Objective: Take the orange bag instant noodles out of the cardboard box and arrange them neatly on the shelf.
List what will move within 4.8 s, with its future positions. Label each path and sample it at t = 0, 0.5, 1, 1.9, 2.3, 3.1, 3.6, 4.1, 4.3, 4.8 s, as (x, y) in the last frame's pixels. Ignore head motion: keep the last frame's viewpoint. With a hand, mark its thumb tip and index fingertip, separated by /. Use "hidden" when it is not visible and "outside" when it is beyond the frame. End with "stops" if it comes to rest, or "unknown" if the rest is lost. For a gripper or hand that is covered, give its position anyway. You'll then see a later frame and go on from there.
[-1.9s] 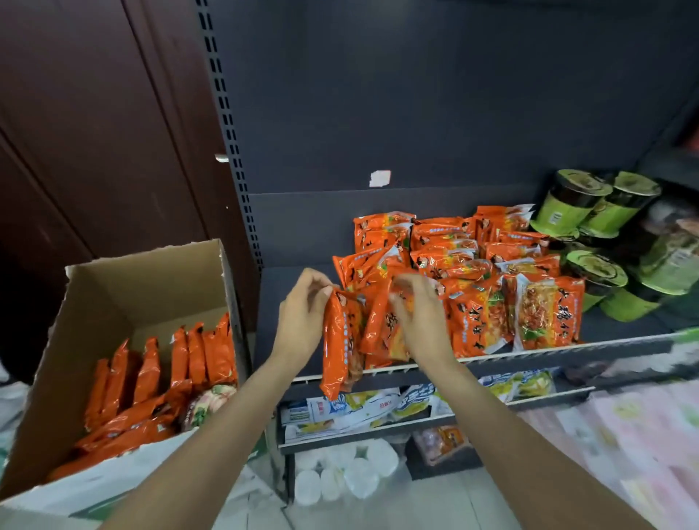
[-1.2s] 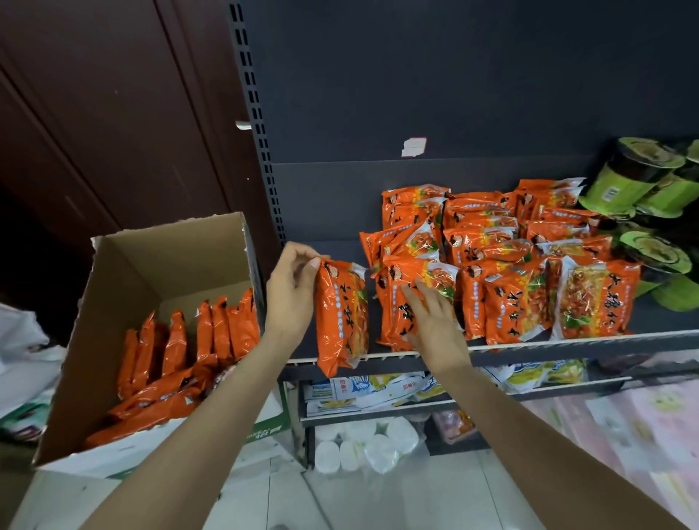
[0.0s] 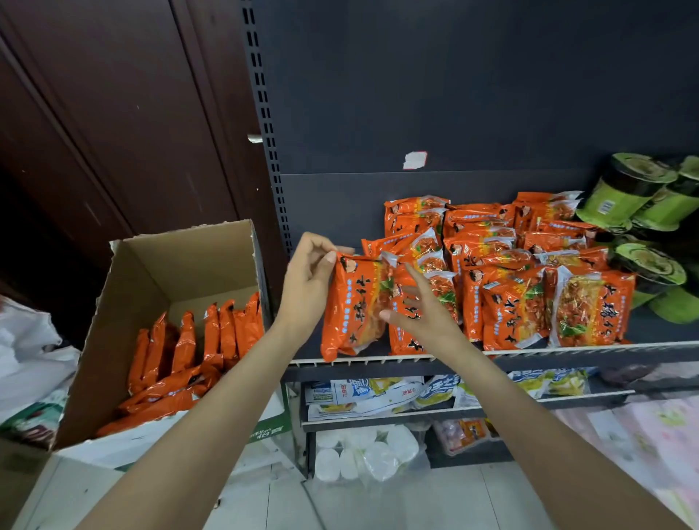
orange instant noodle bag: (356, 306) (432, 314) (420, 306) (415, 314) stops
orange instant noodle bag: (212, 335) (212, 335) (212, 335) (212, 335) (212, 335) (212, 335) (208, 343) (165, 285) (135, 250) (221, 199)
orange instant noodle bag: (227, 333) (227, 333) (227, 333) (227, 333) (227, 333) (227, 333) (233, 348) (198, 285) (183, 252) (300, 214)
left hand: (330, 251)/(335, 254) (408, 310)/(391, 275) (399, 324)/(396, 307) (393, 326)/(397, 284) (360, 315)/(360, 287) (180, 309)/(184, 295) (205, 312)/(209, 303) (160, 260)/(166, 263) (135, 208)/(142, 212) (210, 151)/(216, 156)
right hand: (380, 310)/(405, 261) (443, 322)/(477, 287) (441, 326)/(468, 272) (438, 336)/(433, 282) (393, 320)/(388, 291) (214, 312)/(222, 294) (220, 317)/(227, 308) (195, 264)/(197, 263) (188, 217)/(187, 220) (317, 175)/(319, 181)

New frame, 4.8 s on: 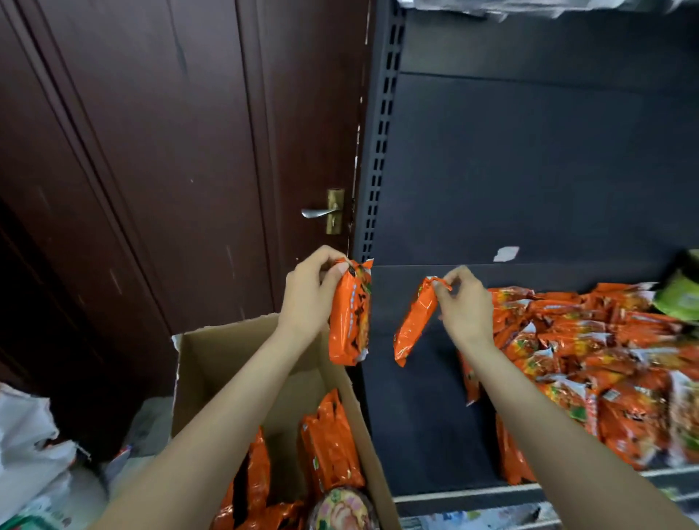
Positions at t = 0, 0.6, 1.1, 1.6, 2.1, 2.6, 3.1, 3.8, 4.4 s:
orange instant noodle bag: (351, 313) (374, 325) (395, 326) (419, 339) (413, 340) (418, 337) stops
orange instant noodle bag: (416, 319) (416, 314) (420, 301) stops
pair of orange instant noodle bags: (328, 448) (328, 448) (328, 448) (328, 448) (328, 448) (328, 448) (330, 445) (298, 411) (359, 342)
left hand: (343, 262)/(348, 266) (363, 288)/(368, 292) (380, 283)/(386, 288) (386, 310)/(391, 308) (393, 316)/(393, 302) (331, 341)/(335, 329) (323, 409)/(320, 398) (291, 383)/(295, 382) (365, 299)/(368, 297)
right hand: (439, 280)/(444, 287) (421, 319)/(413, 301) (417, 302)/(423, 270) (442, 315)/(448, 301) (430, 312)/(426, 295) (360, 352)/(353, 335) (346, 394)/(339, 357) (318, 387)/(313, 344) (369, 320)/(382, 269)

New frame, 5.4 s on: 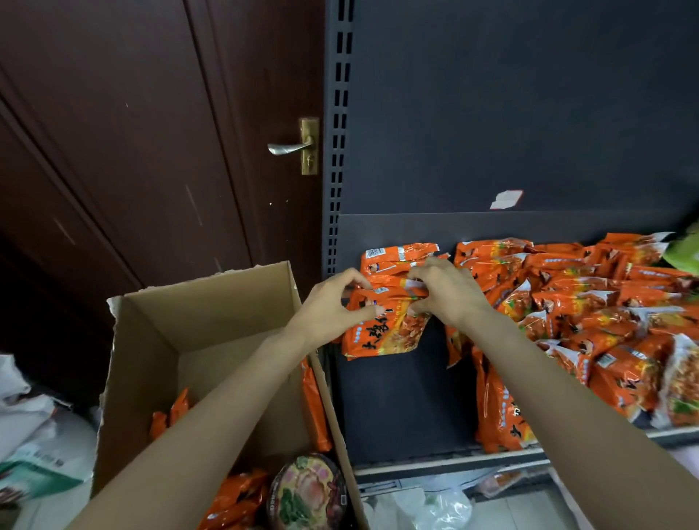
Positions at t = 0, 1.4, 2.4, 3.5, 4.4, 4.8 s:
orange instant noodle bag: (315, 407) (315, 407) (302, 403) (117, 396) (239, 305) (380, 347)
orange instant noodle bag: (222, 393) (222, 393) (222, 393) (210, 439) (352, 284) (445, 323)
left hand: (381, 305)/(372, 290) (331, 306)/(330, 284) (286, 366)/(288, 368) (71, 375)/(68, 381) (202, 263)/(200, 271) (360, 309)/(355, 316)
right hand: (407, 307)/(408, 282) (357, 309)/(348, 279) (310, 360)/(303, 320) (219, 412)/(212, 423) (376, 270)/(383, 281) (468, 304)/(475, 312)

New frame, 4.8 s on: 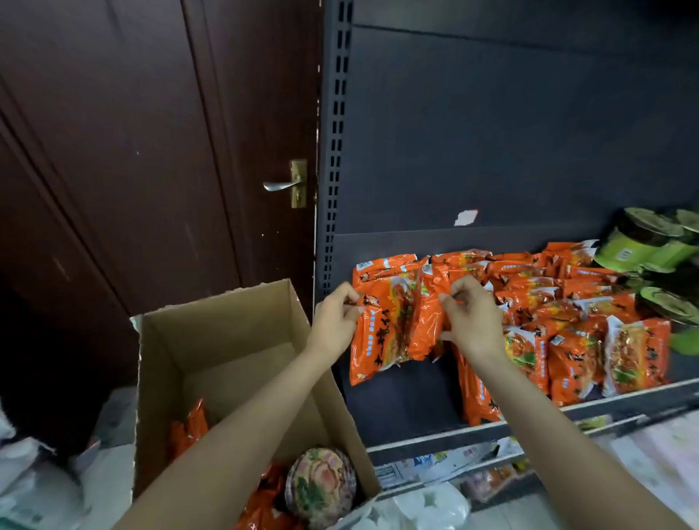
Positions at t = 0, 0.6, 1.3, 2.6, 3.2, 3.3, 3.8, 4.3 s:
orange instant noodle bag: (377, 337) (374, 359) (374, 357) (374, 357) (374, 357) (374, 357) hidden hidden
orange instant noodle bag: (427, 313) (414, 339) (421, 368) (421, 368) (421, 368) (421, 368) (421, 368) hidden
pair of orange instant noodle bags: (189, 429) (189, 429) hidden (198, 446) (200, 391) (209, 381) (374, 347) (425, 389)
left hand: (359, 305)/(357, 309) (362, 321)/(369, 320) (235, 394)/(238, 369) (144, 443)/(141, 407) (193, 361)/(183, 331) (201, 343)/(194, 325) (344, 299)/(340, 309) (423, 344)/(425, 345)
right hand: (443, 293)/(448, 297) (396, 353)/(400, 335) (312, 372)/(302, 354) (204, 429)/(200, 430) (214, 371)/(217, 376) (224, 363)/(229, 367) (403, 314)/(412, 323) (451, 359)/(465, 366)

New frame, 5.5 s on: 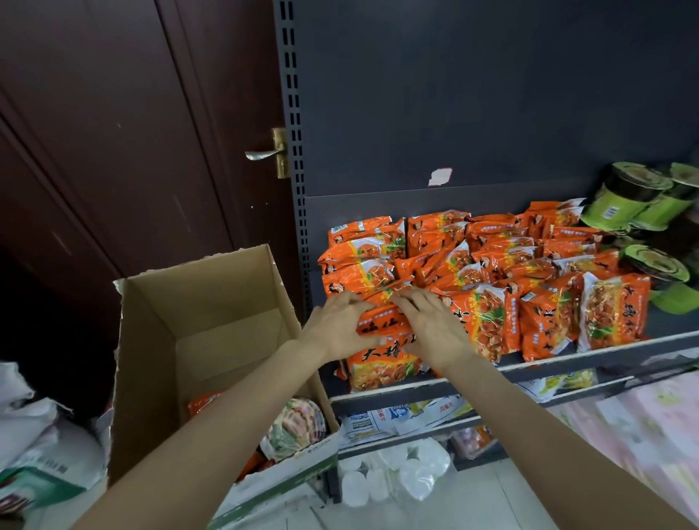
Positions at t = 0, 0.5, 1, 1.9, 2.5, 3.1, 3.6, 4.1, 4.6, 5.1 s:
pair of orange instant noodle bags: (382, 344) (376, 327) (361, 323) stops
orange instant noodle bag: hidden hidden hidden (189, 455) (222, 350) (243, 354) (238, 354) (205, 322) (324, 319) (531, 357)
orange instant noodle bag: (218, 413) (218, 413) (218, 413) (218, 413) (218, 413) (233, 413) (234, 404) (185, 333) (268, 306) (401, 333)
left hand: (385, 338)/(375, 297) (359, 327)/(365, 285) (329, 328)/(326, 293) (125, 405)/(114, 367) (171, 352)/(172, 335) (229, 389)/(226, 378) (217, 374)/(223, 376) (167, 325)/(159, 330) (251, 281)/(246, 285) (399, 317)/(399, 321)
right hand: (401, 343)/(391, 288) (398, 330)/(390, 287) (365, 324)/(357, 289) (212, 449)/(210, 441) (251, 333)/(248, 338) (259, 343)/(258, 339) (256, 341)/(253, 348) (255, 298)/(247, 304) (371, 260)/(361, 264) (538, 304)/(524, 309)

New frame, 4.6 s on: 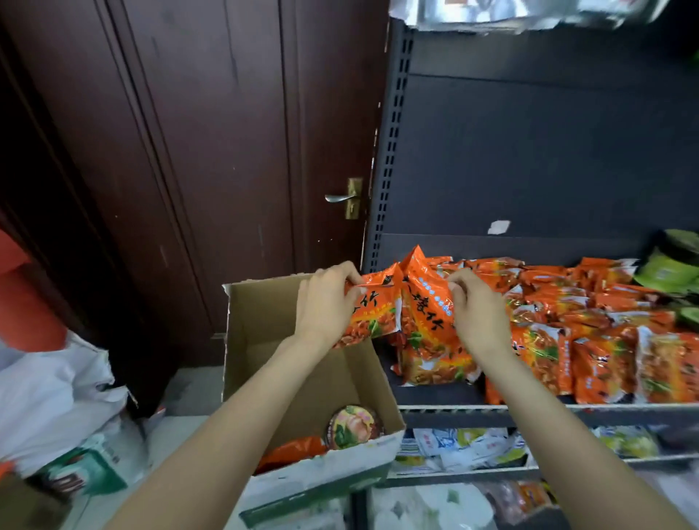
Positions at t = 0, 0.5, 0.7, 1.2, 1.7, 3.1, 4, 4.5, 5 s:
orange instant noodle bag: (433, 311) (564, 365) (565, 371) (555, 351) (561, 288) (492, 268) (496, 274) (496, 275) (508, 277)
orange instant noodle bag: (371, 307) (471, 352) (462, 360) (446, 371) (446, 379) stops
left hand: (365, 285)/(363, 287) (472, 333)/(472, 336) (458, 346)/(464, 347) (463, 346)/(467, 327) (537, 285)/(516, 263) (482, 300)/(493, 294) (477, 276)/(485, 257) (466, 266)/(491, 249) (503, 276)/(501, 267)
right hand: (456, 281)/(446, 284) (598, 337)/(585, 340) (600, 343)/(588, 345) (590, 320)/(580, 325) (596, 265)/(592, 270) (515, 267)/(511, 262) (524, 283)/(515, 273) (522, 288)/(513, 285) (523, 289)/(515, 280)

